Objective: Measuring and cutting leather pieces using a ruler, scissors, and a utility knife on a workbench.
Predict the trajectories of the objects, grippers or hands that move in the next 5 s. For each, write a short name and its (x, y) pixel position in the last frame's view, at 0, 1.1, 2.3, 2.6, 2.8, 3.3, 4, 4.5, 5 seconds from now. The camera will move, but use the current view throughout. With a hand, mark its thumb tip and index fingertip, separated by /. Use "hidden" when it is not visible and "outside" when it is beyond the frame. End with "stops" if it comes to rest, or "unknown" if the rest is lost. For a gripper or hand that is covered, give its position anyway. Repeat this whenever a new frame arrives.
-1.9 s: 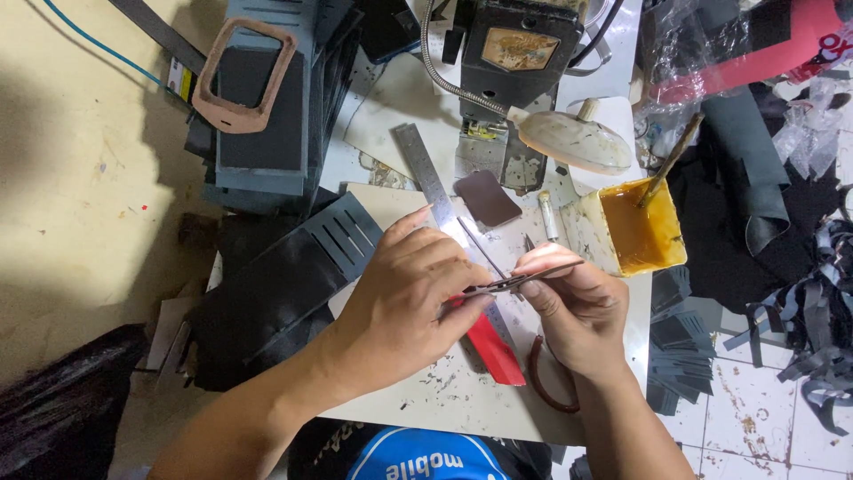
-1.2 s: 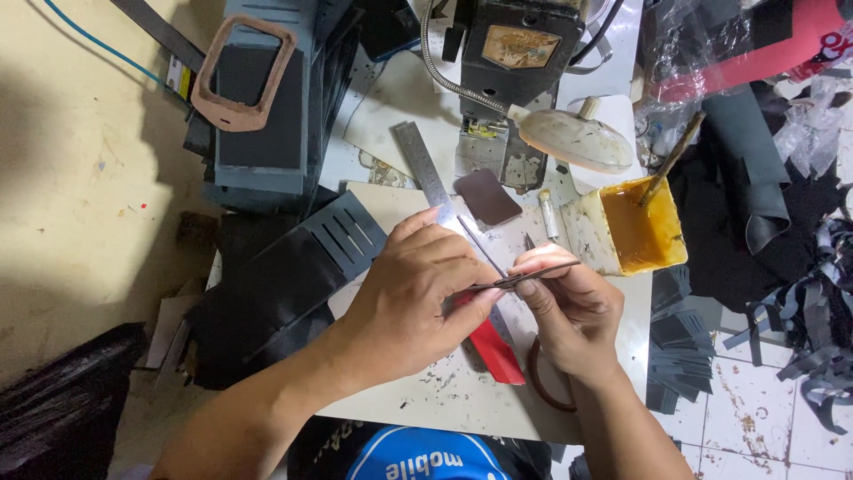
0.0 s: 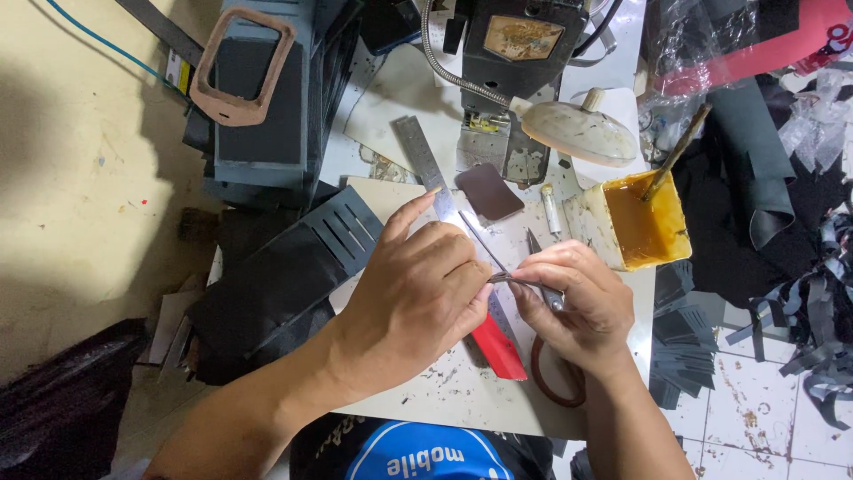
dark brown leather piece with strap tab: (500, 277) (498, 277) (455, 292) (452, 292) (452, 296) (443, 295) (435, 371) (416, 387) (429, 385)
large scissors with reddish-brown handles: (549, 333) (549, 333) (549, 333) (549, 333) (549, 333) (560, 329) (507, 371) (489, 363) (487, 364)
left hand: (491, 285)/(480, 286) (486, 288)/(466, 290) (476, 300)/(465, 306) (476, 300)/(467, 306) (472, 299)/(458, 312) (471, 287)/(464, 303) (477, 300)/(475, 319) (464, 311)/(462, 325) (471, 311)/(468, 330)
right hand: (512, 286)/(516, 276) (506, 284)/(511, 278) (489, 292)/(489, 294) (489, 292)/(487, 294) (488, 296)/(487, 296) (551, 383)/(581, 326) (529, 420)/(473, 369) (493, 412)/(497, 332) (480, 409)/(472, 312)

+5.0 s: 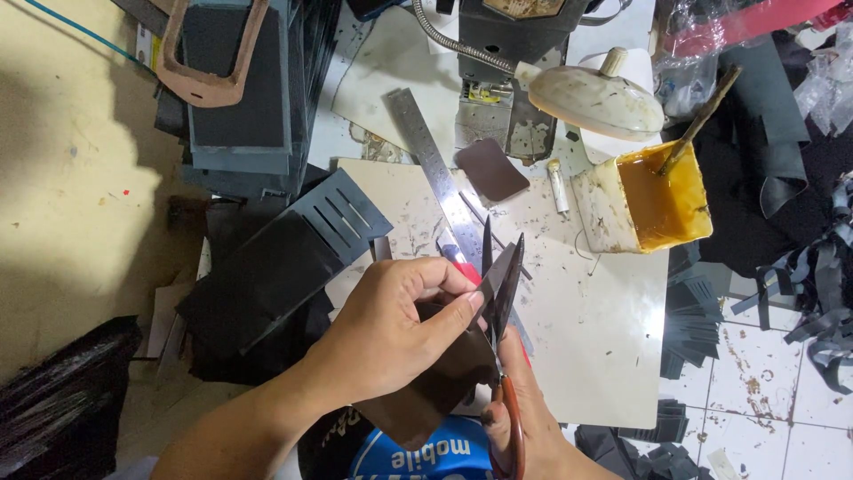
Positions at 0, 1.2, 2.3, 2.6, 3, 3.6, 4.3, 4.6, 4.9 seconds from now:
dark brown leather piece with strap tab: (435, 377) (432, 377) (430, 377) (416, 379) (400, 379) (377, 362) stops
left hand: (478, 298)/(475, 318) (478, 301)/(473, 324) (477, 304)/(475, 322) (476, 305)/(468, 323) (476, 310)/(451, 334) (467, 322)/(460, 335) (460, 321)/(462, 329) (462, 322)/(464, 329) (463, 329)/(458, 322)
right hand: (491, 403)/(477, 297) (491, 401)/(469, 298) (506, 401)/(473, 299) (473, 378)/(471, 325) (517, 413)/(467, 354) (541, 428)/(480, 379) (545, 422)/(476, 362) (545, 423)/(478, 368) (542, 417)/(485, 370)

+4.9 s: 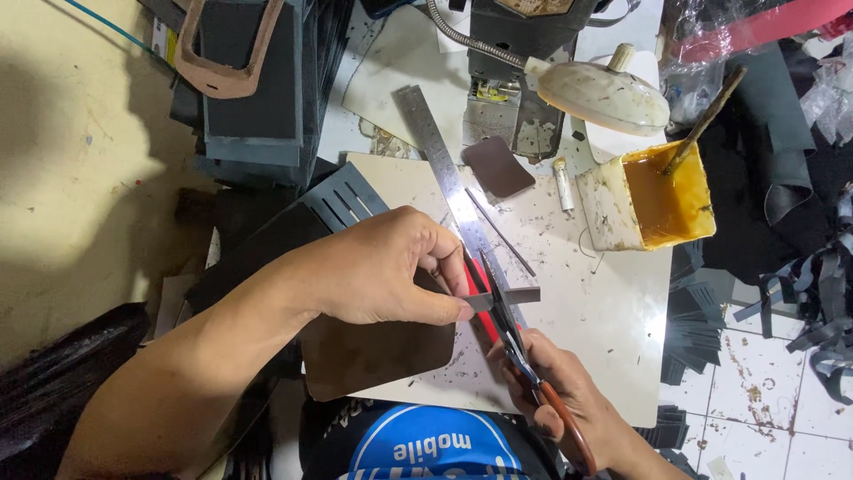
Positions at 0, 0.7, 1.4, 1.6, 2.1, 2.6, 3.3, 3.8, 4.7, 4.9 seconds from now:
dark brown leather piece with strap tab: (380, 344) (377, 335) (371, 328) (371, 328) (371, 326) (459, 320) (482, 307) (483, 309) (476, 313) (488, 310)
large scissors with reddish-brown handles: (518, 356) (525, 355) (527, 350) (527, 349) (535, 348) (545, 343) (534, 347) (531, 347) (542, 351) (534, 348)
left hand: (468, 320)/(463, 313) (461, 318)/(442, 302) (455, 314)/(441, 296) (453, 316)/(440, 296) (458, 308)/(442, 291) (481, 257)/(481, 255) (502, 259)/(506, 242) (503, 259)/(510, 244) stops
right hand: (546, 409)/(488, 363) (558, 405)/(507, 371) (550, 402)/(511, 367) (550, 398)/(507, 361) (546, 388)/(512, 356) (577, 385)/(513, 353) (548, 398)/(503, 357) (541, 396)/(503, 352) (554, 390)/(513, 355) (542, 388)/(507, 355)

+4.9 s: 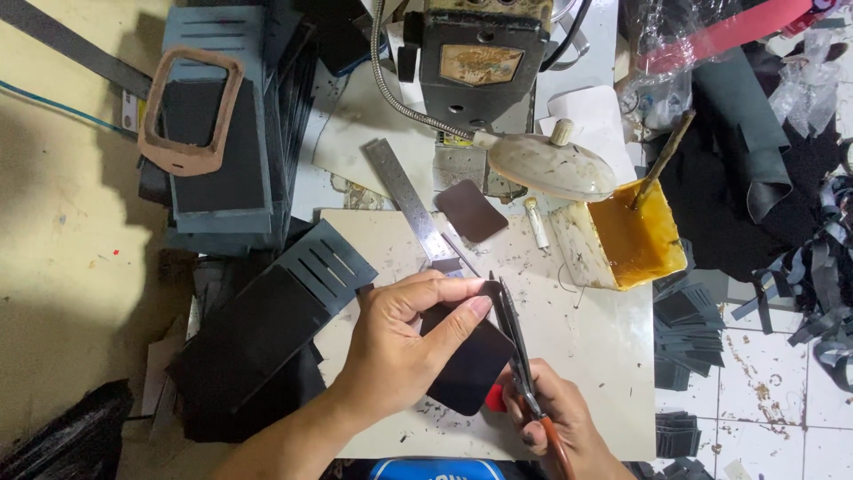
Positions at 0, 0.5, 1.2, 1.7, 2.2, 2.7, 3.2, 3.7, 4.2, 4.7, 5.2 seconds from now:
dark brown leather piece with strap tab: (468, 357) (470, 358) (457, 363) (454, 366) (453, 365) (453, 365) (452, 365) (445, 366) (435, 369) (428, 372) (424, 371)
large scissors with reddish-brown handles: (524, 377) (527, 372) (532, 377) (534, 378) (534, 377) (535, 377) (532, 375) (534, 376) (543, 380) stops
left hand: (485, 305)/(488, 288) (488, 307)/(491, 289) (482, 309)/(489, 294) (480, 310)/(487, 298) (481, 310)/(487, 298) (481, 312)/(487, 300) (478, 309)/(485, 300) (475, 310)/(481, 298) (474, 317)/(481, 305) stops
right hand: (533, 424)/(499, 383) (534, 424)/(502, 382) (533, 416)/(507, 380) (541, 422)/(511, 383) (541, 419)/(510, 387) (545, 424)/(511, 385) (538, 416)/(510, 384) (539, 418)/(512, 386) (555, 421)/(521, 391) stops

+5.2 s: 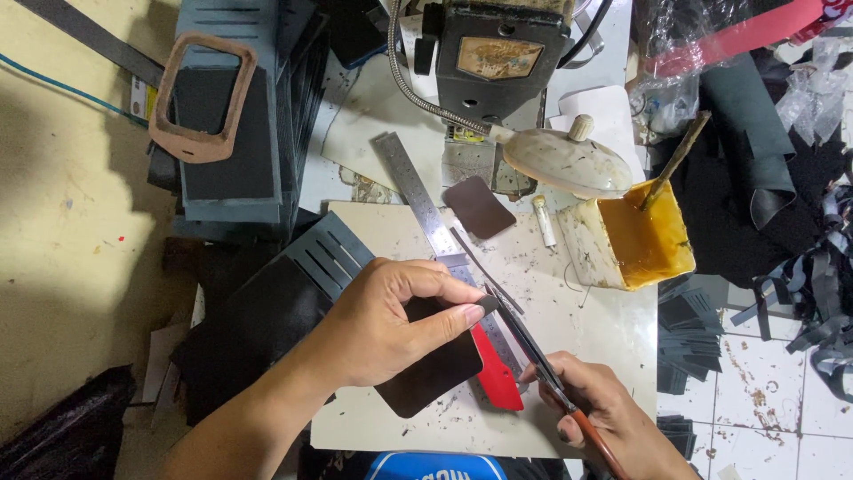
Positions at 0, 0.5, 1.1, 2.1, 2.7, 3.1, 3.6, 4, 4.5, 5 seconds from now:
dark brown leather piece with strap tab: (431, 363) (426, 361) (411, 359) (411, 360) (460, 362) (461, 368) stops
large scissors with reddish-brown handles: (550, 379) (548, 376) (559, 379) (557, 375) (531, 359) (529, 367) (530, 369) stops
left hand: (478, 314)/(487, 300) (475, 313)/(484, 304) (471, 315)/(479, 307) (471, 315)/(481, 305) (474, 295)/(472, 278) (479, 302)/(478, 280) stops
right hand: (557, 417)/(523, 388) (554, 417)/(523, 379) (559, 414)/(536, 388) (556, 400)/(537, 387) (544, 396)/(506, 370) (534, 403)/(517, 392) (528, 401)/(510, 381) (529, 403)/(506, 374) (534, 405)/(507, 373) (537, 405)/(507, 372)

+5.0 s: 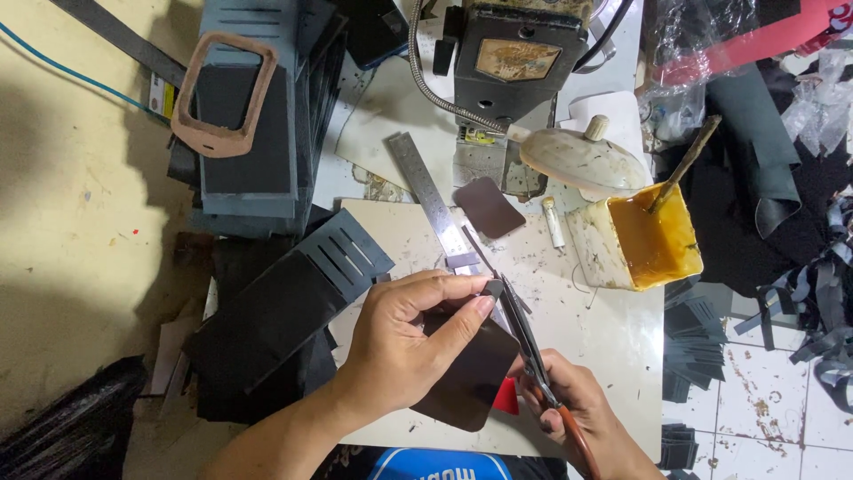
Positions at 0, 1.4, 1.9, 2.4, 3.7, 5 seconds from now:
dark brown leather piece with strap tab: (465, 369) (457, 371) (453, 369) (450, 370) (437, 367) (431, 366)
large scissors with reddish-brown handles: (540, 377) (548, 378) (549, 379) (549, 379) (559, 382) (557, 381)
right hand: (543, 410)/(511, 378) (557, 416)/(518, 379) (552, 411)/(522, 383) (554, 417)/(521, 383) (566, 419)/(533, 389) (552, 413)/(532, 388)

